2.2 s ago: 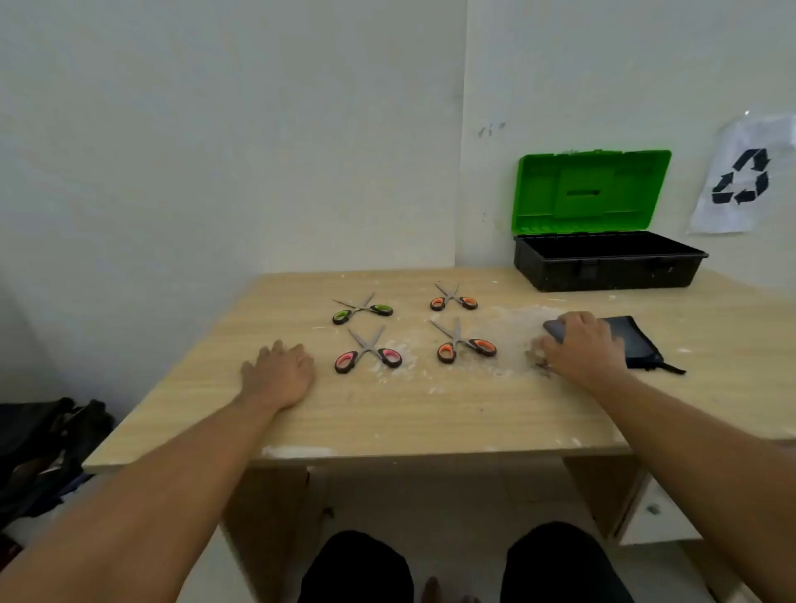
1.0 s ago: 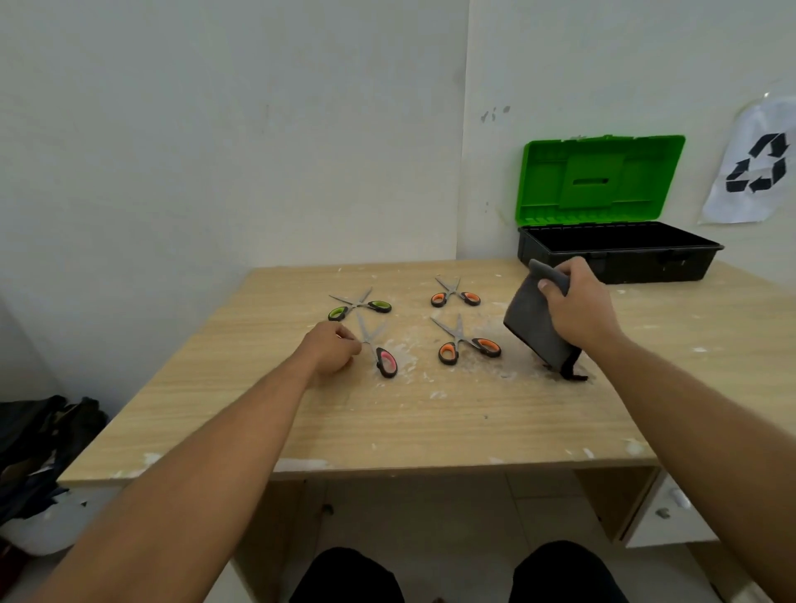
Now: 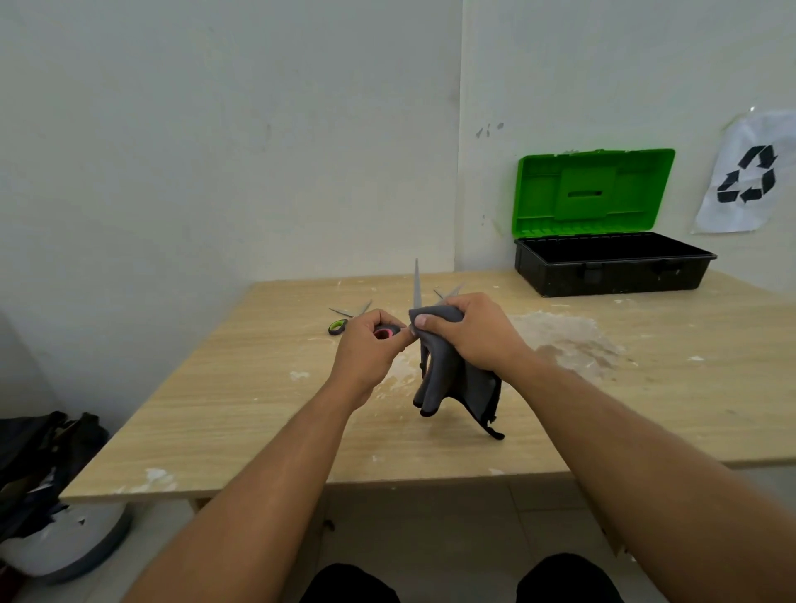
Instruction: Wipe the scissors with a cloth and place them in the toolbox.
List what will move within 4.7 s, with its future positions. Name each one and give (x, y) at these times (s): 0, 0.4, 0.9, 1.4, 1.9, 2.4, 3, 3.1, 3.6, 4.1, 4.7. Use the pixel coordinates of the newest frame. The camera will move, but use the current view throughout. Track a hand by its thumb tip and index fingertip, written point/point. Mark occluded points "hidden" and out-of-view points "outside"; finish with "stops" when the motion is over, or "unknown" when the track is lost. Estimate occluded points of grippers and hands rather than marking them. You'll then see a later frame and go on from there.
pink-and-black-handled scissors: (414, 329) (418, 330) (423, 329) (426, 333) (424, 325) (424, 325) (423, 331) (423, 333) (429, 342) (433, 350) (418, 336)
gray cloth with black trim: (458, 370) (467, 371) (471, 375) (470, 378) (477, 373) (476, 360) (485, 346) (489, 346) (477, 364) (475, 344) (487, 324)
left hand: (417, 326)/(404, 335) (417, 329)/(405, 336) (422, 334)/(411, 333) (418, 337)/(415, 332) (424, 327)/(410, 335) (424, 322)/(410, 338) (423, 329)/(408, 344) (422, 332)/(408, 347) (433, 336)/(414, 351) (436, 347)/(418, 353) (419, 339)/(405, 352)
right hand: (415, 316)/(435, 331) (424, 316)/(435, 329) (418, 323)/(441, 339) (421, 330)/(434, 339) (435, 316)/(450, 338) (442, 299)/(459, 323) (456, 288)/(478, 315) (462, 285)/(484, 311) (433, 328)/(454, 324) (435, 311)/(463, 313) (470, 277)/(486, 282)

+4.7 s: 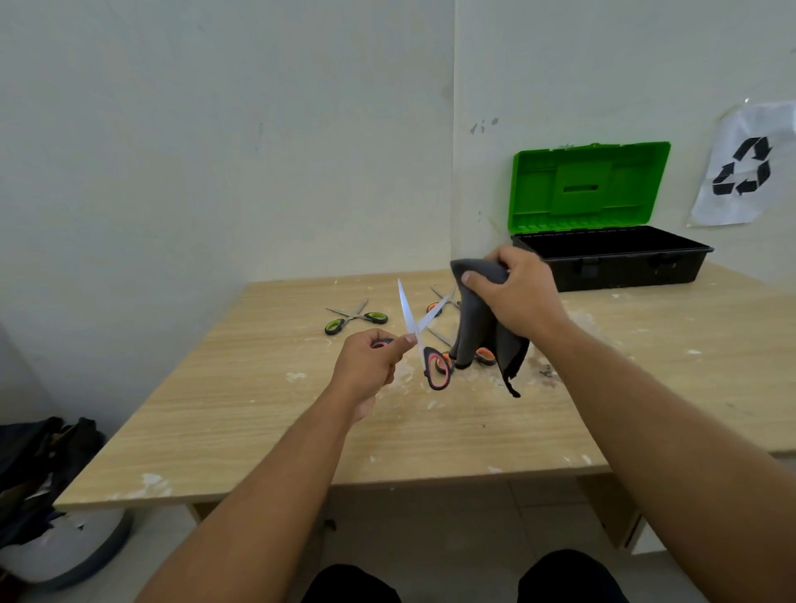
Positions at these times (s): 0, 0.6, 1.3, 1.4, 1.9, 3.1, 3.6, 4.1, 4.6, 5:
pink-and-black-handled scissors: (414, 334) (417, 332) (418, 329) (419, 327) (425, 321) (404, 320) (407, 324) (406, 325) (405, 327) (402, 321)
gray cloth with black trim: (484, 322) (466, 353) (484, 373) (482, 391) (480, 388) (434, 357) (438, 361) (438, 366) (440, 377) (434, 375)
left hand: (415, 338)/(402, 351) (417, 332)/(405, 347) (416, 333)/(402, 347) (417, 331)/(404, 342) (437, 367)/(406, 317) (378, 311)/(398, 323) (379, 312)/(398, 326) (382, 312)/(400, 326) (377, 316)/(396, 335) (372, 311)/(392, 325)
right hand: (465, 275)/(482, 279) (434, 314)/(454, 319) (447, 322)/(449, 321) (432, 351)/(434, 346) (441, 343)/(447, 342) (412, 323)/(409, 316) (418, 325)/(409, 314) (416, 329)/(403, 321) (416, 343)/(403, 336) (413, 340)/(400, 332)

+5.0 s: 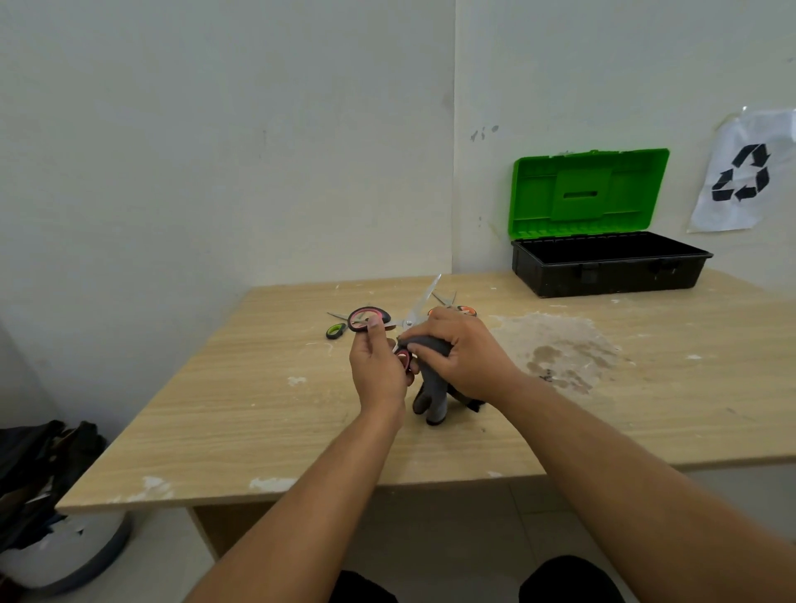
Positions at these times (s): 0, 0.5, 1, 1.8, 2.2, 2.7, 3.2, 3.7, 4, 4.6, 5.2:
pink-and-black-handled scissors: (403, 326) (405, 327) (402, 325) (408, 327) (413, 331) (404, 327) (405, 315) (421, 310) (438, 310) (467, 320) (533, 305)
gray cloth with black trim: (434, 379) (434, 353) (453, 363) (438, 360) (456, 355) (492, 356) (490, 391) (492, 425) stops
left hand: (372, 316)/(393, 330) (379, 319)/(403, 328) (366, 322)/(391, 338) (381, 311)/(401, 329) (383, 312)/(401, 332) (372, 309)/(390, 331) (372, 303)/(393, 321) (383, 304)/(408, 318) (403, 308)/(426, 324) (457, 339)/(450, 333) (546, 335)/(521, 333)
right hand: (413, 345)/(400, 337) (416, 335)/(413, 314) (445, 323)/(440, 302) (424, 334)/(418, 310) (450, 323)/(442, 299) (507, 310)/(490, 301) (486, 342)/(469, 350) (445, 328)/(445, 348) (440, 332)/(436, 342) (475, 326)/(473, 335) (524, 313)/(535, 333)

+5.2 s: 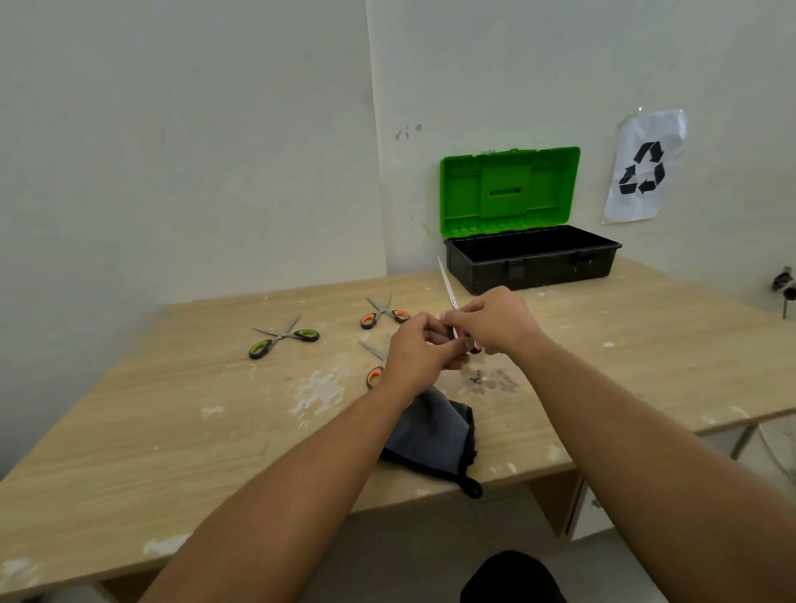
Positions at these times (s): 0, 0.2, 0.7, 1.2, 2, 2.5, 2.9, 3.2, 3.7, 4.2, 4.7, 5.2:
pink-and-black-handled scissors: (455, 310) (498, 296) (509, 243) (484, 256) (475, 267) hidden hidden hidden hidden hidden hidden hidden
gray cloth with black trim: (430, 435) (430, 435) (430, 435) (430, 435) (430, 435) (430, 435) (430, 435) (430, 435) (424, 416) (428, 362) (407, 341) (409, 347)
orange-and-black-handled scissors: (382, 361) (382, 361) (382, 361) (382, 361) (382, 361) (382, 361) (382, 361) (382, 361) (382, 357) (355, 344) (357, 333) (360, 341)
left hand: (469, 339)/(447, 338) (489, 319)/(469, 327) (490, 305)/(453, 282) (490, 311)/(453, 288) (491, 311)/(460, 289) (467, 292)/(458, 288) (383, 304)/(381, 313) (383, 367)/(360, 370) (370, 367)/(363, 371) (351, 340)/(339, 352) (367, 339)/(345, 344) (377, 349)/(351, 354)
right hand: (447, 318)/(459, 338) (487, 301)/(500, 318) (500, 248)/(522, 258) (475, 256)/(494, 260) (469, 261)/(483, 258) (472, 239)/(473, 242) (410, 326)/(431, 338) (395, 383)/(419, 389) (401, 349)/(408, 363) (405, 308)/(401, 321) (383, 320)/(377, 306) (374, 337)/(353, 332)

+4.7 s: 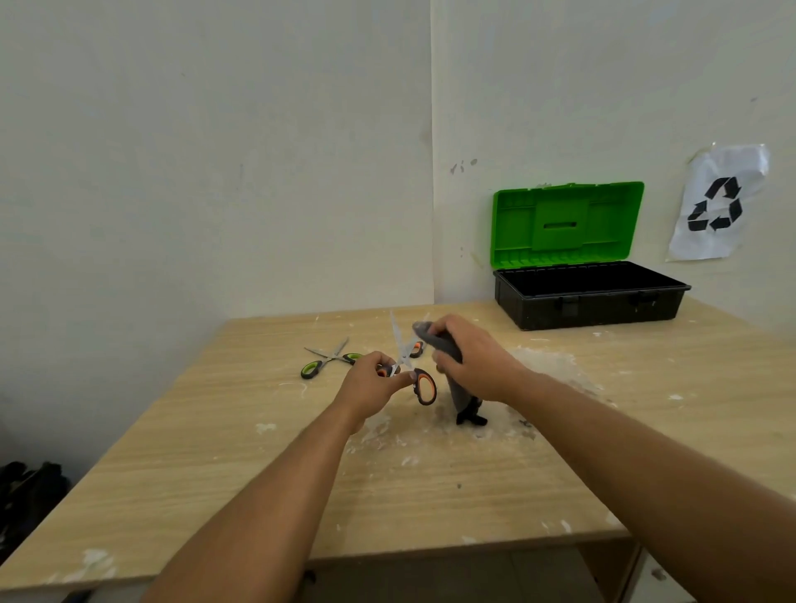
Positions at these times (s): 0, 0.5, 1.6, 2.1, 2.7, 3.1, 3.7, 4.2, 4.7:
gray cloth with black trim: (458, 377) (458, 382) (465, 384) (466, 383) (460, 385) (465, 375) (493, 368) (463, 394) (470, 390)
orange-and-black-handled scissors: (407, 363) (409, 371) (410, 363) (407, 364) (412, 359) (410, 356) (415, 381) (419, 384) (420, 387)
left hand: (417, 371)/(395, 374) (426, 382)/(400, 385) (424, 370)/(392, 379) (422, 369)/(389, 380) (425, 362)/(394, 377) (425, 362)/(397, 374) (428, 387)/(395, 396) (426, 388)/(407, 399) (428, 391)/(399, 401)
right hand: (435, 354)/(430, 339) (425, 370)/(403, 363) (438, 368)/(417, 360) (440, 355)/(421, 346) (432, 358)/(411, 332) (441, 344)/(422, 321) (478, 333)/(466, 306) (428, 378)/(404, 366) (430, 352)/(407, 336)

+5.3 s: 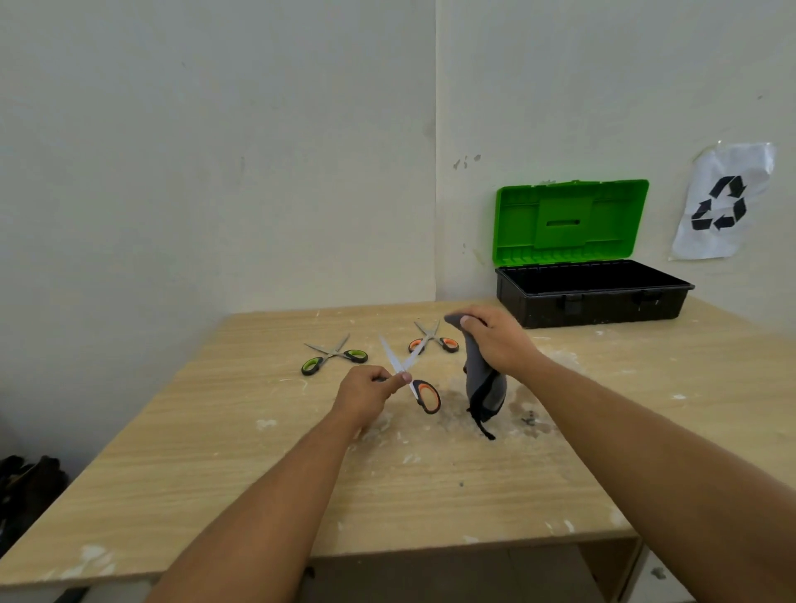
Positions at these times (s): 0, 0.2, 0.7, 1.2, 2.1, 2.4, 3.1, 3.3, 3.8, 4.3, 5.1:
gray cloth with black trim: (483, 373) (475, 394) (467, 406) (463, 399) (477, 403) (483, 394) (474, 402) (457, 398) (480, 399) (475, 411) (460, 389)
orange-and-black-handled scissors: (403, 372) (401, 359) (407, 355) (409, 358) (408, 362) (402, 359) (409, 361) (414, 363) (405, 357) (419, 352) (404, 349)
left hand: (410, 371)/(389, 392) (415, 365)/(391, 381) (426, 368)/(398, 379) (429, 374)/(400, 381) (429, 381)/(397, 386) (416, 367)/(381, 381) (418, 366)/(390, 384) (427, 367)/(397, 384) (415, 358)/(394, 379) (437, 392)/(403, 353) (392, 339)/(394, 340)
right hand: (465, 319)/(445, 318) (456, 337)/(445, 337) (422, 356)/(407, 354) (427, 352)/(411, 355) (433, 356)/(432, 367) (448, 344)/(457, 344) (444, 348)/(437, 344) (428, 360)/(411, 347) (440, 355)/(443, 367) (439, 360)/(456, 374) (444, 334)/(438, 326)

